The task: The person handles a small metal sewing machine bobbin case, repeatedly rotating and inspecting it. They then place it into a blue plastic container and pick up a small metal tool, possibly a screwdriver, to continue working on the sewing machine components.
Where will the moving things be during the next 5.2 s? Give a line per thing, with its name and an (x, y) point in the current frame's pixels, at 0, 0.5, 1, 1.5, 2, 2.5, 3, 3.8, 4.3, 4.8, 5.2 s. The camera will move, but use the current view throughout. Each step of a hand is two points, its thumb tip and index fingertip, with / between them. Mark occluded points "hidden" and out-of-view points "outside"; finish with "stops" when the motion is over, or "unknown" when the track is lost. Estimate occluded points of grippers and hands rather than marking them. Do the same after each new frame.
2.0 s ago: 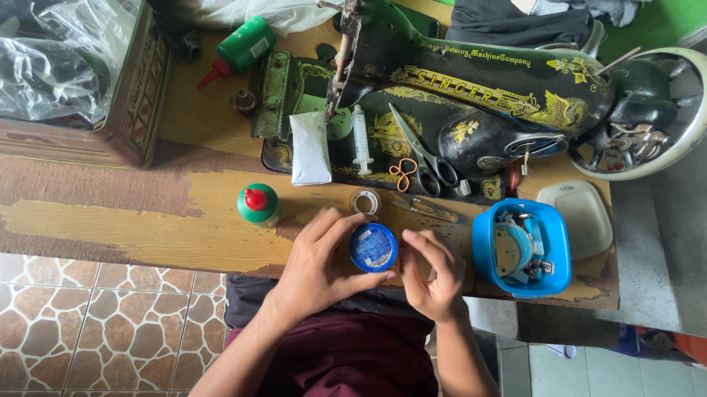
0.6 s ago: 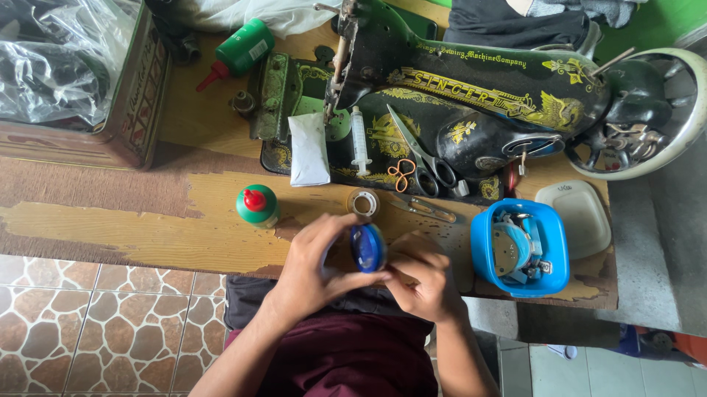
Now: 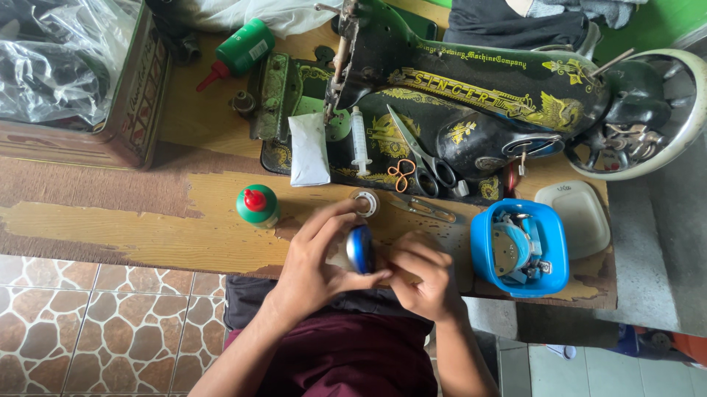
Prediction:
small round blue and silver tin: (360, 249) (373, 241) (366, 240) (373, 249) (368, 230) (362, 228) (362, 232) (359, 231) (355, 232) (373, 242) (377, 244)
left hand: (383, 277)/(357, 219) (381, 271)/(367, 212) (384, 268)/(369, 204) (389, 278)/(373, 203) (375, 255)/(350, 199) (371, 253)/(359, 206) (372, 256)/(359, 206) (374, 257)/(356, 202) (373, 254)/(339, 205) (384, 266)/(368, 214) (384, 280)/(371, 213)
right hand: (388, 266)/(389, 254) (397, 249)/(383, 229) (387, 257)/(390, 233) (384, 262)/(385, 236) (387, 256)/(388, 251) (397, 245)/(393, 228) (393, 246)/(392, 235) (384, 253)/(382, 224) (382, 255)/(379, 234) (368, 265)/(389, 231) (370, 269)/(397, 221)

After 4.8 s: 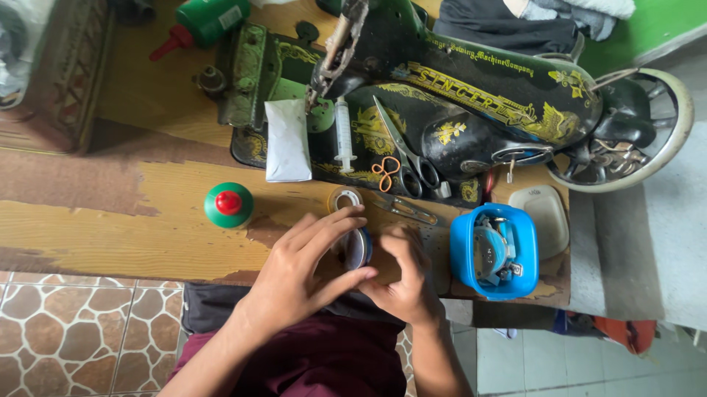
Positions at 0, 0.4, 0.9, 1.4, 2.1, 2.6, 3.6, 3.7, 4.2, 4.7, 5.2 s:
small round blue and silver tin: (358, 249) (362, 251) (367, 231) (371, 238) (381, 243) (384, 242) (383, 243) (381, 243) (367, 247) (363, 247) (370, 256)
left hand: (370, 277)/(355, 220) (370, 292)/(359, 219) (368, 283)/(361, 209) (372, 275)/(359, 203) (373, 277)/(358, 221) (364, 263)/(360, 234) (367, 274)/(371, 229) (367, 273)/(369, 227) (372, 277)/(356, 219) (370, 282)/(350, 218) (372, 295)/(359, 222)
right hand: (348, 271)/(374, 237) (351, 275)/(383, 227) (352, 262)/(394, 215) (358, 258)/(396, 225) (351, 269)/(408, 234) (369, 259)/(404, 222) (368, 257)/(398, 222) (367, 257)/(393, 222) (371, 263)/(382, 230) (366, 260)/(398, 227) (347, 274)/(387, 225)

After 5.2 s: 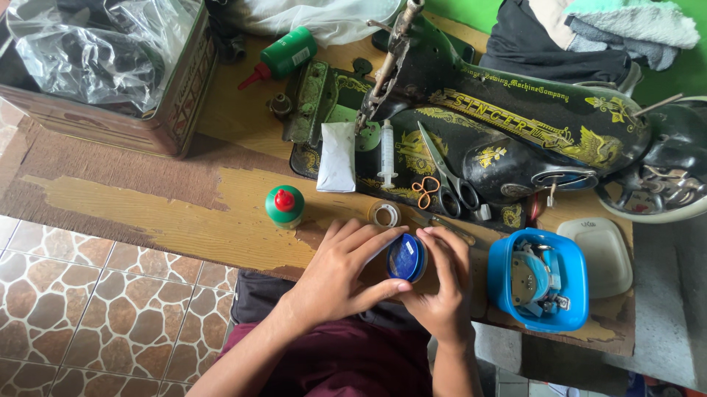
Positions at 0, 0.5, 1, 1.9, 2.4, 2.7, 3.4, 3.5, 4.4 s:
small round blue and silver tin: (407, 258) (411, 249) (406, 252) (387, 245) (393, 247) (389, 241) (410, 247) stops
left hand: (407, 294)/(398, 226) (395, 269)/(395, 229) (403, 289)/(396, 219) (402, 274)/(383, 213) (402, 276)/(384, 218) (397, 271)/(384, 215) (391, 244)/(394, 219) (390, 245)/(395, 218) (404, 273)/(394, 213)
right hand: (384, 275)/(423, 231) (394, 267)/(434, 232) (393, 270)/(424, 237) (401, 267)/(406, 241) (397, 266)/(409, 242) (396, 266)/(414, 234) (396, 263)/(431, 229) (396, 264)/(431, 230) (391, 270)/(433, 232)

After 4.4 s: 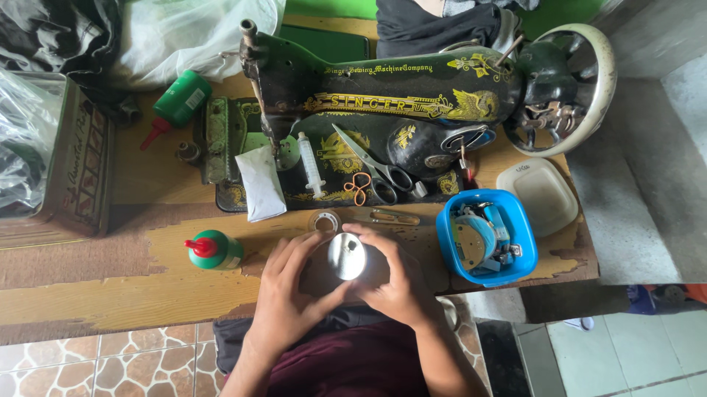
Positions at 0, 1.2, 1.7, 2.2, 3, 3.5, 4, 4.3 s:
small round blue and silver tin: (347, 256) (343, 259) (341, 261) (347, 265) (351, 264) (349, 267) (358, 260) (364, 254)
left hand: (351, 285)/(322, 231) (347, 290)/(320, 242) (345, 288)/(315, 242) (349, 290)/(326, 245) (350, 293)/(321, 243) (347, 292)/(326, 242) (353, 289)/(327, 242) (362, 287)/(340, 234)
right hand: (340, 285)/(362, 239) (360, 273)/(358, 243) (361, 275)/(353, 249) (365, 265)/(349, 239) (356, 272)/(353, 231) (352, 281)/(341, 242) (353, 275)/(362, 231) (357, 268)/(372, 227)

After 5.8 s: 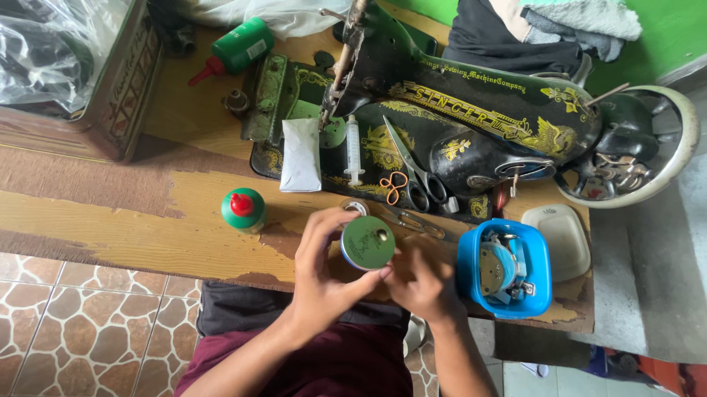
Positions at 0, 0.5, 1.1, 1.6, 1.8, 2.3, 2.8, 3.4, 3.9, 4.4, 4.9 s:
small round blue and silver tin: (368, 243) (377, 243) (387, 249) (390, 249) (392, 254) (395, 247) (397, 251) (381, 251) (378, 247) (376, 247) (383, 257)
left hand: (385, 267)/(356, 214) (396, 274)/(370, 214) (400, 277)/(377, 220) (399, 278)/(381, 218) (401, 284)/(386, 223) (396, 276)/(385, 219) (403, 280)/(387, 220) (399, 279)/(380, 229) (395, 273)/(372, 219) (393, 275)/(379, 219) (401, 290)/(388, 226)
right hand: (383, 261)/(396, 242) (388, 257)/(402, 224) (387, 270)/(412, 226) (371, 272)/(406, 228) (370, 275)/(407, 232) (375, 280)/(411, 231) (376, 269)/(415, 234) (386, 272)/(411, 236) (395, 254)/(412, 232) (401, 248)/(409, 232) (402, 251)/(427, 227)

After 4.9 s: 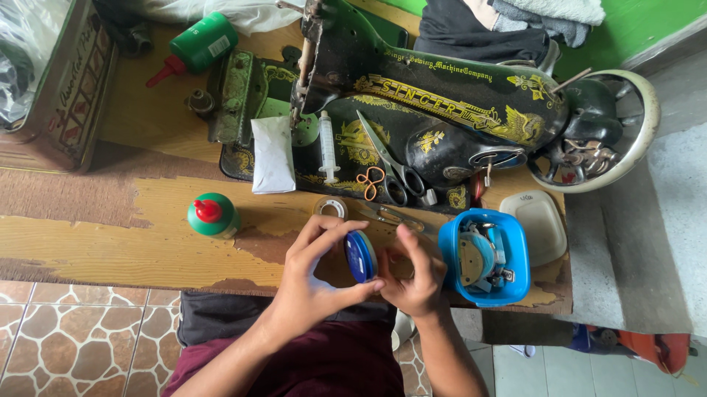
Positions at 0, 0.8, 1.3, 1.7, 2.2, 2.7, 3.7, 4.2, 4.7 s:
small round blue and silver tin: (360, 256) (357, 242) (351, 244) (350, 245) (360, 246) (372, 248) (351, 239) (355, 244) (376, 247)
left hand: (378, 287)/(363, 225) (365, 270)/(340, 216) (364, 265)/(329, 210) (367, 266)/(322, 207) (373, 273)/(343, 214) (376, 280)/(363, 219) (365, 265)/(345, 212) (373, 274)/(355, 213) (379, 279)/(359, 226)
right hand: (379, 249)/(402, 224) (372, 255)/(383, 236) (353, 268)/(357, 254) (353, 271)/(377, 234) (360, 262)/(375, 226) (360, 265)/(390, 232) (363, 261)/(376, 226) (366, 260)/(383, 234) (370, 272)/(402, 230)

